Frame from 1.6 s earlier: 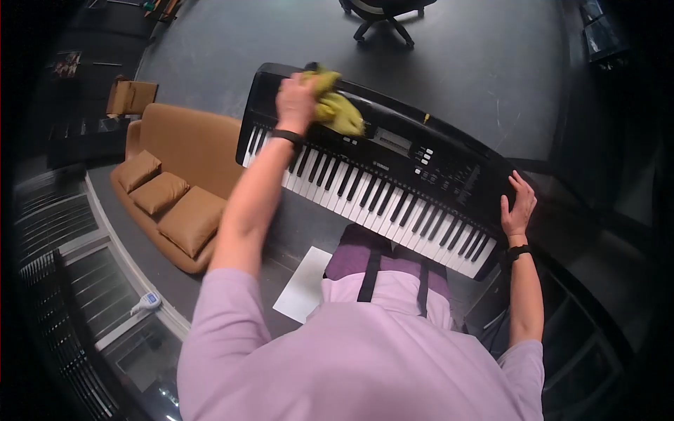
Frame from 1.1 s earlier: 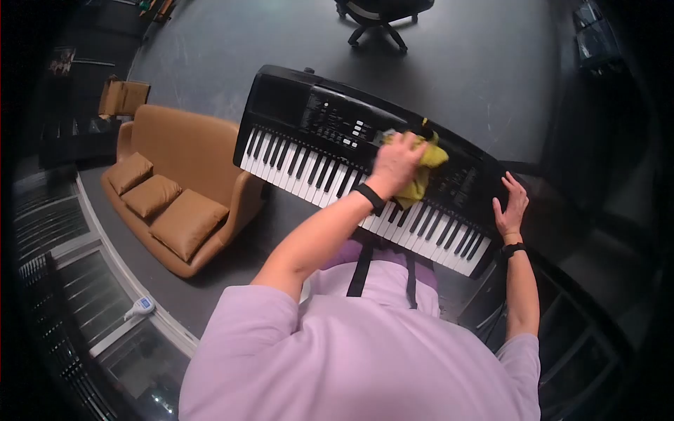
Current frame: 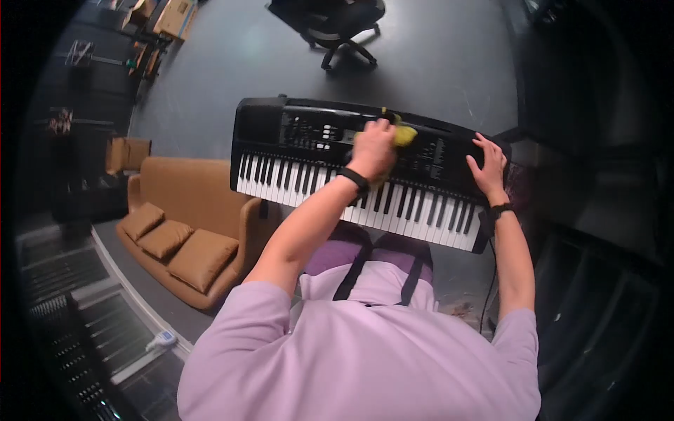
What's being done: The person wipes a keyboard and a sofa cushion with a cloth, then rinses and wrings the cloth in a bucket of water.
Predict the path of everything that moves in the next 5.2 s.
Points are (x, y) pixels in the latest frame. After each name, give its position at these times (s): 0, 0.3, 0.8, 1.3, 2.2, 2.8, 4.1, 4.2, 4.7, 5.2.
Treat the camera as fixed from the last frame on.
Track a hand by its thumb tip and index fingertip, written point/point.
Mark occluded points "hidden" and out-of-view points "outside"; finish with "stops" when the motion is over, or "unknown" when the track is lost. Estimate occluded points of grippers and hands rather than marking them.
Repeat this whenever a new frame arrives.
yellow-green and navy cloth: (396, 142) (296, 132) (300, 162) (257, 153) (255, 144) (237, 108) (238, 126) (259, 130) (286, 114) (422, 115)
left hand: (385, 147)/(392, 134) (277, 127)/(281, 113) (288, 165)/(289, 139) (243, 145)/(247, 140) (247, 138)/(244, 127) (237, 113)/(235, 104) (232, 106)/(247, 109) (251, 113)/(263, 116) (275, 95)/(286, 89) (446, 128)/(453, 120)
right hand: (470, 159)/(477, 140) (438, 162)/(460, 143) (417, 158)/(443, 147) (417, 148)/(372, 121) (256, 135)/(268, 124) (322, 169)/(318, 134) (492, 190)/(504, 202) (488, 193)/(502, 206) (484, 215)/(497, 212) (484, 233)/(492, 215)

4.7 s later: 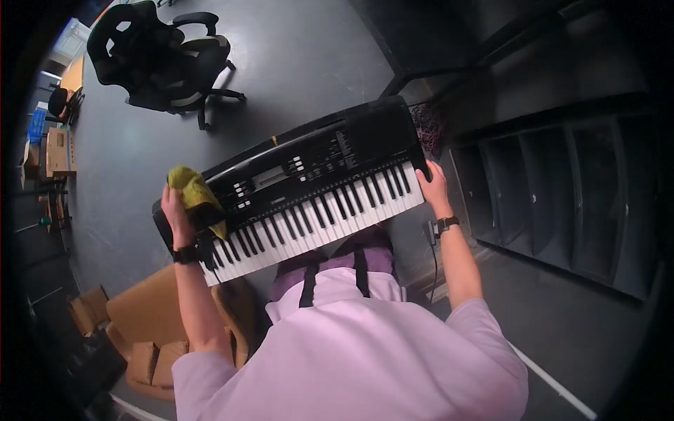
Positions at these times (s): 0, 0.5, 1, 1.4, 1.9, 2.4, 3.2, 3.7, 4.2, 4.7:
yellow-green and navy cloth: (197, 198) (315, 123) (353, 117) (232, 147) (415, 103) (411, 109) (419, 200) (310, 295) (401, 223) (295, 263)
left hand: (177, 187)/(183, 175) (343, 119)/(345, 109) (371, 128)/(379, 109) (222, 116)/(205, 126) (427, 109)/(412, 105) (423, 127)/(416, 119) (437, 222)/(437, 217) (292, 289)/(296, 284) (381, 230)/(392, 220) (276, 274)/(281, 265)
right hand: (419, 171)/(428, 160) (428, 185)/(426, 165) (429, 186)/(428, 166) (430, 185)/(428, 162) (425, 191)/(422, 168) (437, 174)/(433, 170) (415, 159)/(410, 149) (409, 162)/(411, 156) stops

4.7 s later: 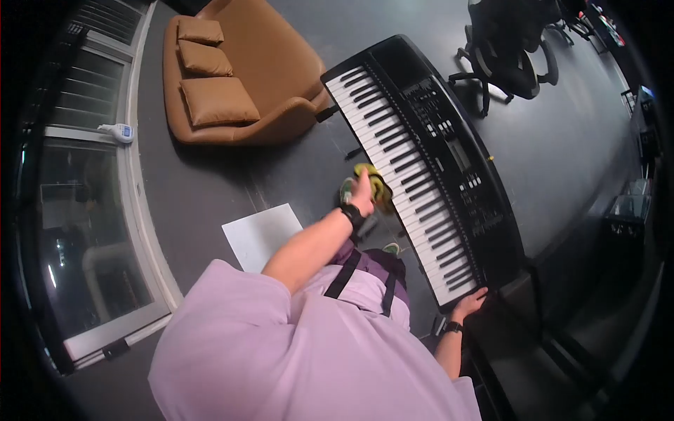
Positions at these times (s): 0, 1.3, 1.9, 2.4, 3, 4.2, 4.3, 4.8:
yellow-green and navy cloth: (375, 187) (423, 27) (417, 23) (372, 37) (486, 116) (497, 165) (498, 212) (329, 129)
left hand: (362, 168)/(368, 172) (426, 23)/(425, 29) (419, 18)/(419, 23) (376, 29)/(377, 34) (486, 142)/(492, 137) (498, 215)/(504, 205) (485, 253)/(495, 247) (327, 129)/(319, 125)
right hand: (488, 288)/(490, 287) (436, 204)/(480, 210) (444, 200)/(488, 205) (436, 202)/(479, 210) (437, 199)/(480, 209) (452, 225)/(473, 217) (450, 223)/(472, 216) (402, 178)/(403, 168)

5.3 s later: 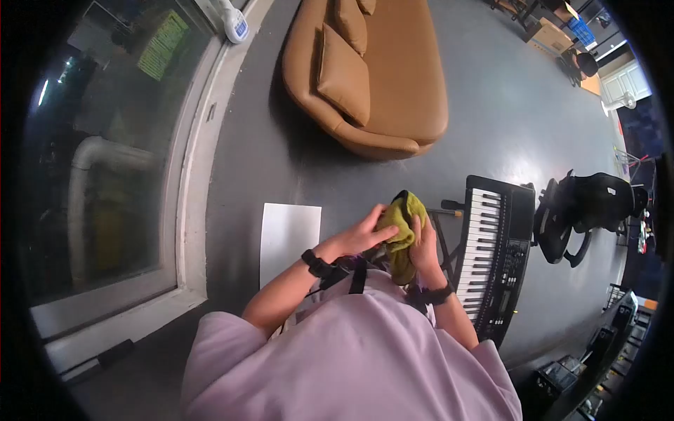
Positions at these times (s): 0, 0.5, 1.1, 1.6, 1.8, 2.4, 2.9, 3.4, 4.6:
yellow-green and navy cloth: (401, 229) (403, 176) (429, 94) (345, 63) (311, 90) (329, 80) (432, 35) (430, 8) outside
tan leather cushion: (343, 76) (343, 76) (343, 76) (343, 76) (343, 76) (380, 67) (473, 67) (488, 43) (490, 61)
left hand: (396, 230)/(394, 214) (381, 177)/(382, 161) (384, 95)/(376, 92) (357, 89)/(347, 76) (329, 99)/(312, 85) (358, 85)/(338, 75) (449, 47)/(433, 37) (446, 21)/(436, 13) outside
right hand: (414, 218)/(412, 209) (429, 175)/(427, 178) (440, 94)/(435, 105) (355, 34)/(352, 41) (347, 60)/(330, 55) (399, 41)/(387, 36) (514, 29)/(510, 24) (532, 15)/(531, 18) (506, 9)/(506, 9)

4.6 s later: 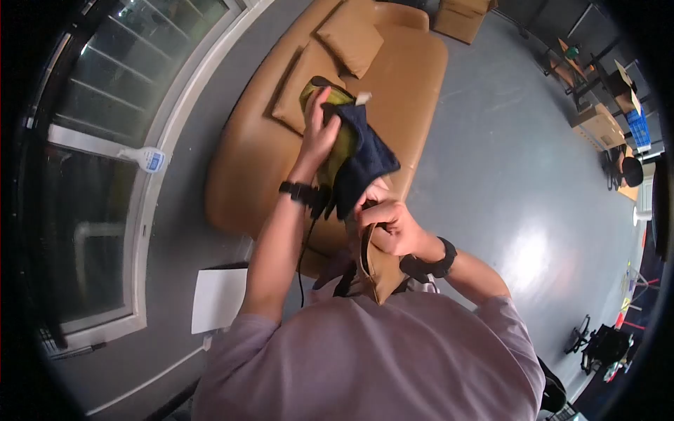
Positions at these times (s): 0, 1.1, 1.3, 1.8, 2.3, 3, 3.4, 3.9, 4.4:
yellow-green and navy cloth: (351, 147) (424, 150) (412, 210) (388, 187) (318, 229) (315, 237) (378, 188) (208, 142) (150, 229)
tan leather cushion: (377, 253) (442, 207) (460, 183) (468, 181) (470, 174) (464, 147) (411, 180) (318, 173) (334, 169)
left hand: (335, 116)/(327, 89) (441, 166)/(448, 155) (423, 237)/(425, 207) (385, 204)/(393, 193) (341, 235)/(343, 208) (325, 223)/(314, 211) (390, 226)/(372, 194) (176, 195)/(171, 174) (116, 242)/(116, 212)
right hand: (376, 229)/(368, 234) (461, 218)/(454, 220) (483, 199)/(476, 198) (529, 180)/(526, 159) (566, 168)/(552, 152) (534, 136)/(530, 121) (421, 156)/(415, 146) (507, 137)/(475, 83) (380, 153)/(373, 149)

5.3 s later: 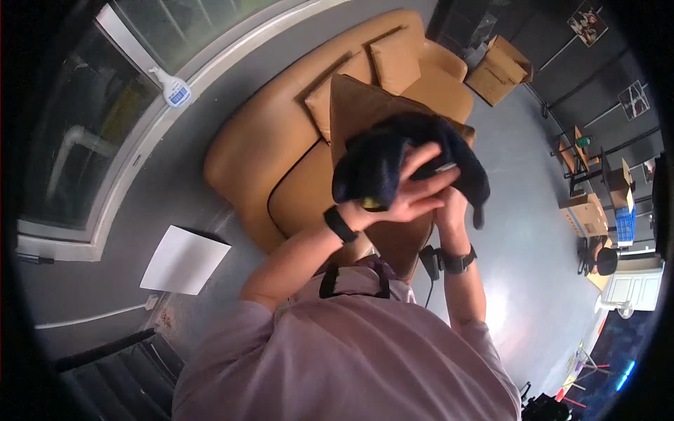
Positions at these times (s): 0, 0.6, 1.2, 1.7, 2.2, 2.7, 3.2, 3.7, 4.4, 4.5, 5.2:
yellow-green and navy cloth: (400, 156) (396, 128) (361, 137) (410, 218) (435, 162) (365, 246) (252, 284) (293, 225) (484, 358) (487, 361) (556, 305)
tan leather cushion: (392, 158) (430, 171) (475, 135) (476, 155) (405, 141) (435, 163) (343, 167) (270, 191) (270, 191) hidden hidden
left hand: (439, 189)/(452, 162) (396, 141)/(391, 112) (365, 129)/(367, 128) (413, 210)/(410, 196) (433, 175)/(458, 150) (363, 238)/(360, 235) (248, 275)/(244, 269) (297, 233)/(293, 228) (508, 348)/(499, 349) (506, 357)/(498, 354) (561, 303)/(560, 299)
right hand: (431, 180)/(425, 170) (482, 162)/(461, 152) (559, 189)/(541, 158) (527, 139)/(504, 117) (485, 162)/(464, 143) (482, 161)/(454, 141) (330, 135)/(332, 135) (346, 102)/(351, 93) (553, 305)/(560, 301) (554, 318)/(561, 315) (510, 362)/(507, 362)

